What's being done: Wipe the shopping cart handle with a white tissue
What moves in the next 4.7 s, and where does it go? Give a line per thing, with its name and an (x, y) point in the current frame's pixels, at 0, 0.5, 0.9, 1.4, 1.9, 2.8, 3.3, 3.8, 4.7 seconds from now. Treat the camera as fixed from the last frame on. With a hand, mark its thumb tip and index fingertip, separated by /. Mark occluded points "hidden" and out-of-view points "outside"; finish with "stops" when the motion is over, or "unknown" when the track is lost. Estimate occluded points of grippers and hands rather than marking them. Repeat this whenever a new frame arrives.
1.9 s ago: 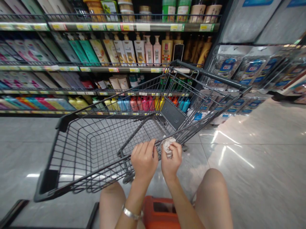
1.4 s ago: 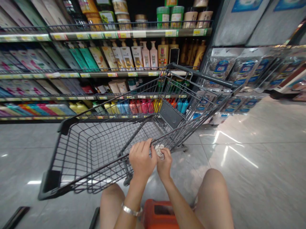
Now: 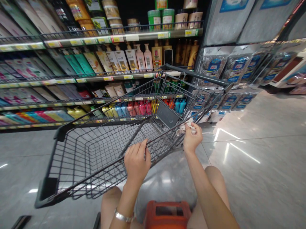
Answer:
white tissue: (187, 127) (180, 133) (174, 140) (169, 146) (197, 125) (153, 150) (168, 139) (150, 151) (164, 147)
dark metal shopping cart: (133, 135) (135, 134) (135, 134) (135, 134) (134, 135) (136, 135) (132, 138) (128, 138) (128, 138)
left hand: (146, 148)/(148, 140) (147, 147)/(148, 140) (147, 148)/(148, 140) (147, 148)/(148, 141) (147, 149)/(148, 141) (147, 152)/(148, 141) (126, 165)/(126, 154) (123, 168)/(126, 156) (122, 169)/(127, 156)
right hand: (187, 125)/(189, 125) (179, 133)/(180, 131) (171, 141)/(176, 137) (166, 145)/(169, 142) (194, 124)/(200, 123) (153, 155)/(149, 152) (169, 143)/(168, 137) (154, 154)/(151, 148) (167, 151)/(163, 144)

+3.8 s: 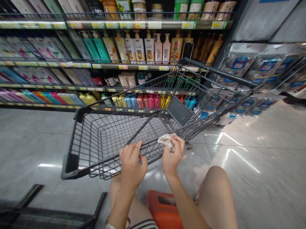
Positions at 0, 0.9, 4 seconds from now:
white tissue: (167, 141) (179, 139) (202, 142)
dark metal shopping cart: (146, 126) (147, 126) (155, 119)
left hand: (140, 153)/(144, 142) (139, 154)/(145, 142) (179, 149)/(188, 140)
right hand: (170, 144)/(168, 138) (182, 144)/(178, 137) (209, 146)/(197, 137)

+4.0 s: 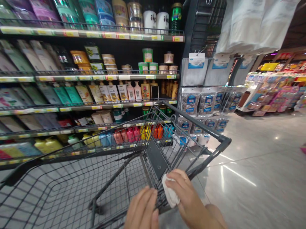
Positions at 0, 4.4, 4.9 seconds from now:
white tissue: (170, 190) (171, 144) (160, 136)
right hand: (179, 192)/(164, 186) (170, 142)/(170, 143) (161, 135)/(161, 135)

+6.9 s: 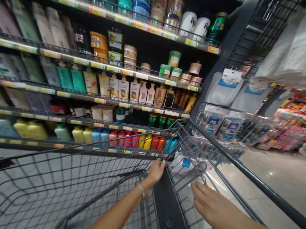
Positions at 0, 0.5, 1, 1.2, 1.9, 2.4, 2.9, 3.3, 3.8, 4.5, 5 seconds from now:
white tissue: (194, 190) (174, 161) (176, 167) (178, 176) (172, 163) (174, 175) (165, 162) (172, 186) (179, 192) (189, 201) (196, 194)
dark metal shopping cart: (134, 184) (133, 183) (132, 186) (132, 186) (133, 187) (133, 189) (131, 191) (131, 194) (131, 196) (135, 198) (134, 200)
left hand: (164, 163)/(163, 161) (168, 161)/(166, 162) (167, 161)/(165, 161) (168, 161)/(165, 161) (168, 161)/(164, 160) (170, 162)/(168, 164) (168, 164)/(168, 164) (170, 164)/(169, 166) (170, 164)/(167, 163) (175, 185)/(172, 172) (179, 191)/(179, 181)
right hand: (195, 203)/(195, 202) (179, 159)/(179, 161) (177, 170)/(176, 172) (179, 177)/(178, 180) (175, 162)/(174, 162) (178, 185)/(179, 187) (168, 163)/(166, 160) (174, 205)/(173, 199) unknown

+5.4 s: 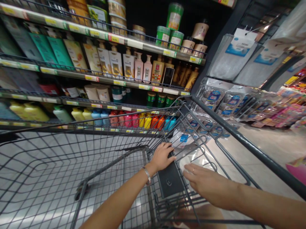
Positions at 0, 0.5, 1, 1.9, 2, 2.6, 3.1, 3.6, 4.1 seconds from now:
white tissue: (185, 167) (192, 168) (211, 160) (174, 120) (174, 120) (178, 137) (193, 163) (181, 156) (176, 151)
right hand: (194, 190)/(190, 185) (198, 185)/(199, 186) (223, 166)/(203, 164) (175, 116)/(173, 116) (175, 115)/(172, 113) (180, 141)/(179, 141) (195, 181)/(196, 182) (185, 161)/(186, 162) (170, 136)/(168, 136)

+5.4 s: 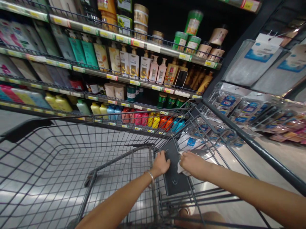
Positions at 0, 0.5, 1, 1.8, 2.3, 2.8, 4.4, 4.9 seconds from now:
white tissue: (182, 167) (171, 143) (178, 181) (157, 144) (155, 168) hidden (172, 187) (162, 148)
dark metal shopping cart: (141, 167) (140, 165) (141, 168) (137, 173) (138, 173) (135, 171) (138, 174) (139, 174)
left hand: (169, 160)/(166, 153) (164, 161)/(164, 164) (159, 159)/(160, 162) (150, 159)/(153, 167) (148, 153)/(156, 165) (152, 155)/(158, 164) stops
right hand: (185, 166)/(183, 167) (175, 145)/(174, 146) (180, 193)/(180, 195) (160, 143)/(157, 144) (159, 175)/(154, 175) unknown

